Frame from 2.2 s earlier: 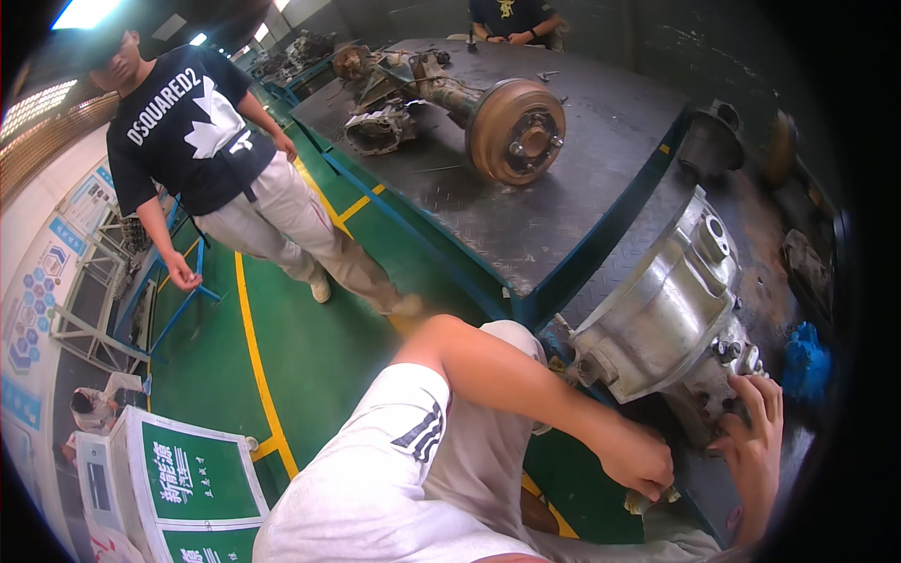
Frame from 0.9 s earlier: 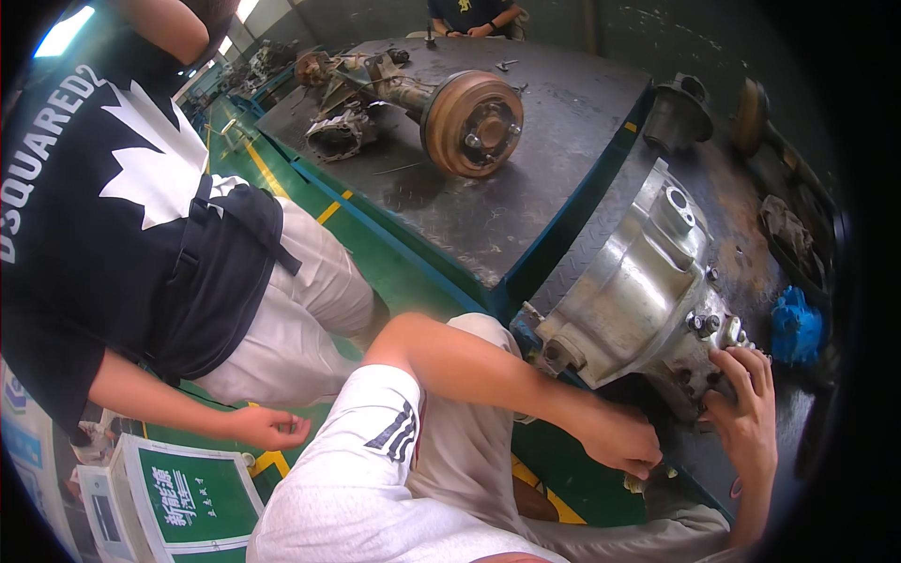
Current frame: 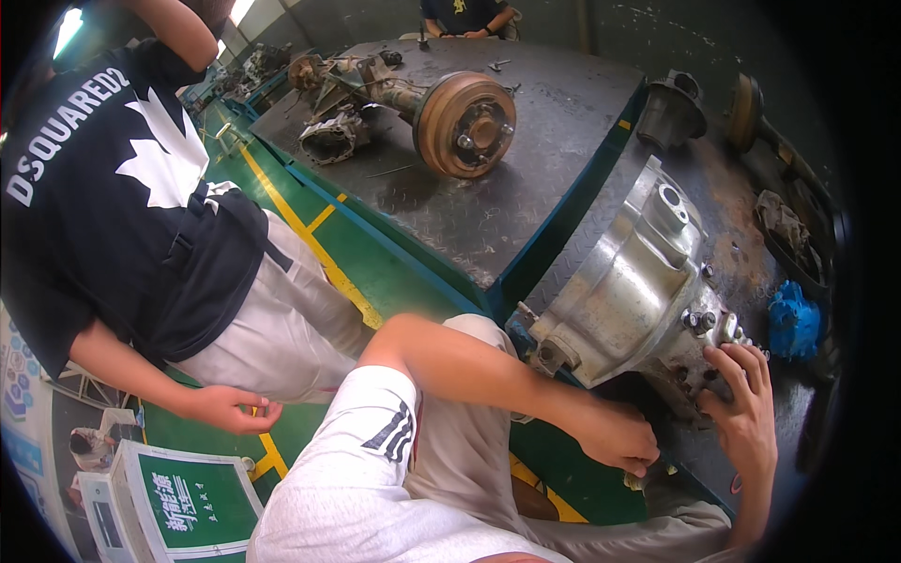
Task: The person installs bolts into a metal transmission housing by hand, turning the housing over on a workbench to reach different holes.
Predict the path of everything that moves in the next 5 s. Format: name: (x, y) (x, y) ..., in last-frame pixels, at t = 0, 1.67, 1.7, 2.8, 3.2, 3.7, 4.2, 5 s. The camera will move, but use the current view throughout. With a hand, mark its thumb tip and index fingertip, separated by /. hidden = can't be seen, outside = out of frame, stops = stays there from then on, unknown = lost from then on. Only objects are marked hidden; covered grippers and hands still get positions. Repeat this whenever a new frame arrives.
left hand: (634, 478)/(633, 466) (600, 503)/(614, 484) (600, 503)/(615, 484) (609, 486)/(620, 469) (610, 485)/(621, 468) (610, 487)/(618, 467) (602, 488)/(623, 468) (595, 482)/(618, 461)
right hand: (712, 413)/(713, 398) (691, 428)/(694, 413) (692, 427)/(695, 412) (696, 401)/(697, 406) (694, 404)/(695, 407) (695, 403)/(697, 410) (694, 406)/(700, 414) (693, 408)/(701, 404)

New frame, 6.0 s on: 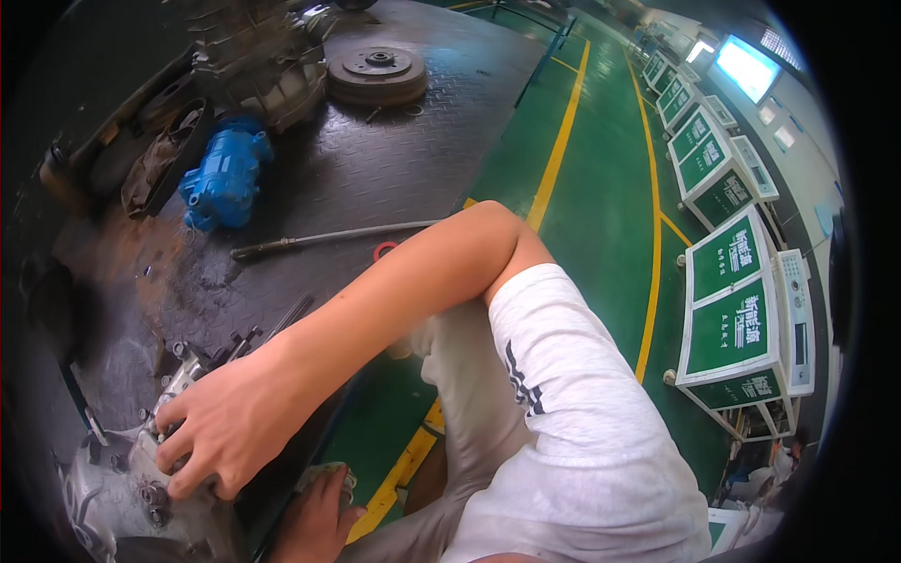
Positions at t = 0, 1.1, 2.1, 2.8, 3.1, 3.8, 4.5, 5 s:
silver metal transmission housing: (148, 493) (153, 504) (126, 442) (127, 408) (127, 413) (147, 394) (158, 392) (149, 403)
dark hex flange bolt: hidden hidden (171, 366) (171, 366) (171, 366) (220, 400) (213, 412) (217, 407)
right hand: (239, 473)/(228, 477) (251, 462)/(244, 460) (205, 354)/(200, 340) (247, 470)/(225, 451) (173, 363)/(164, 354) (241, 379)/(228, 377) (243, 402)/(206, 399) (239, 390)/(208, 389)

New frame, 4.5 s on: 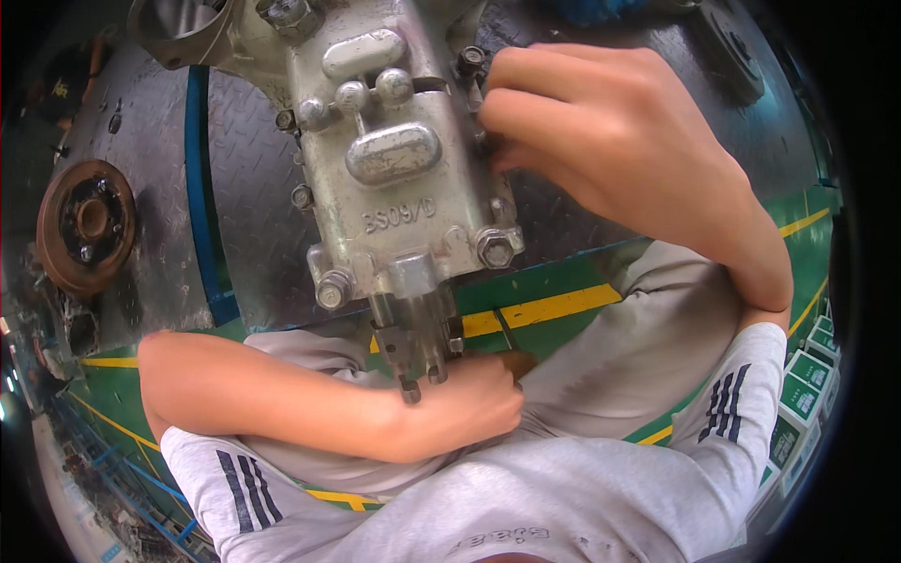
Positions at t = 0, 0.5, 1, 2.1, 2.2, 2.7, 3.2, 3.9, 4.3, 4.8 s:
silver metal transmission housing: (363, 70) (351, 68) (351, 70) (357, 70) (349, 67) (338, 65) (344, 64) (350, 63) (355, 63) (376, 60)
left hand: (462, 404)/(457, 392) (481, 376)/(467, 372) (487, 375)/(465, 376) (496, 365)/(494, 369) (497, 374)/(484, 376) (480, 373)/(459, 374) (483, 370)/(452, 375) (486, 370)/(455, 373) (485, 371)/(454, 373) (502, 366)/(458, 371)
right hand: (532, 167)/(510, 121) (534, 151)/(513, 113) (547, 137)/(547, 111) (531, 147)/(526, 114) (525, 148)/(524, 113) (548, 135)/(552, 107) (545, 129)/(542, 102) (540, 139)/(540, 119) (532, 152)/(523, 118) (538, 151)/(534, 125)

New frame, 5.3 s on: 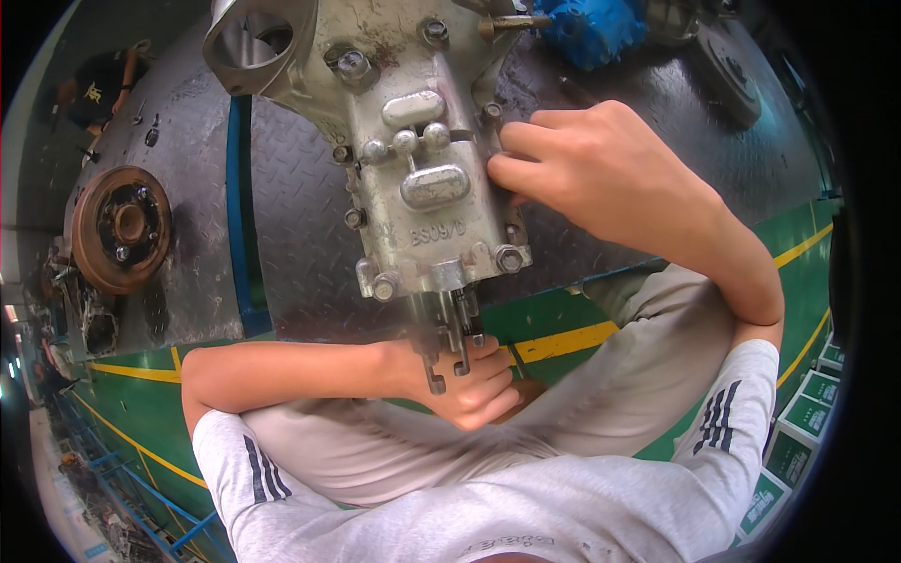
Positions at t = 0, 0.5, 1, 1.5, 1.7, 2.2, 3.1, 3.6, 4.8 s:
right hand: (533, 190)/(532, 171) (533, 188)/(532, 169) (531, 188)/(533, 168) (515, 194)/(524, 168) (526, 197)/(533, 171) (522, 195)/(532, 173) (529, 187)/(529, 173) (525, 191)/(528, 174) (512, 123)/(515, 100)

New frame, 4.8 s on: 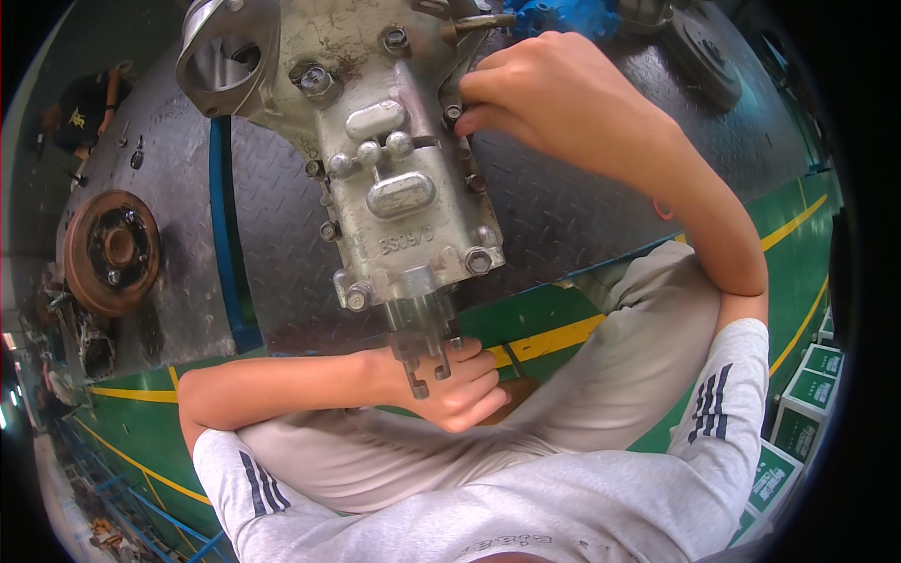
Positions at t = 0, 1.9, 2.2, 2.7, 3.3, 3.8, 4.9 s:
silver metal transmission housing: (372, 115) (375, 114) (383, 112) (389, 112) (392, 110) (387, 111) (383, 111)
left hand: (498, 388)/(457, 391) (478, 385)/(461, 387) (484, 387)/(473, 383) (503, 387)/(466, 388) (501, 387)/(466, 389) stops

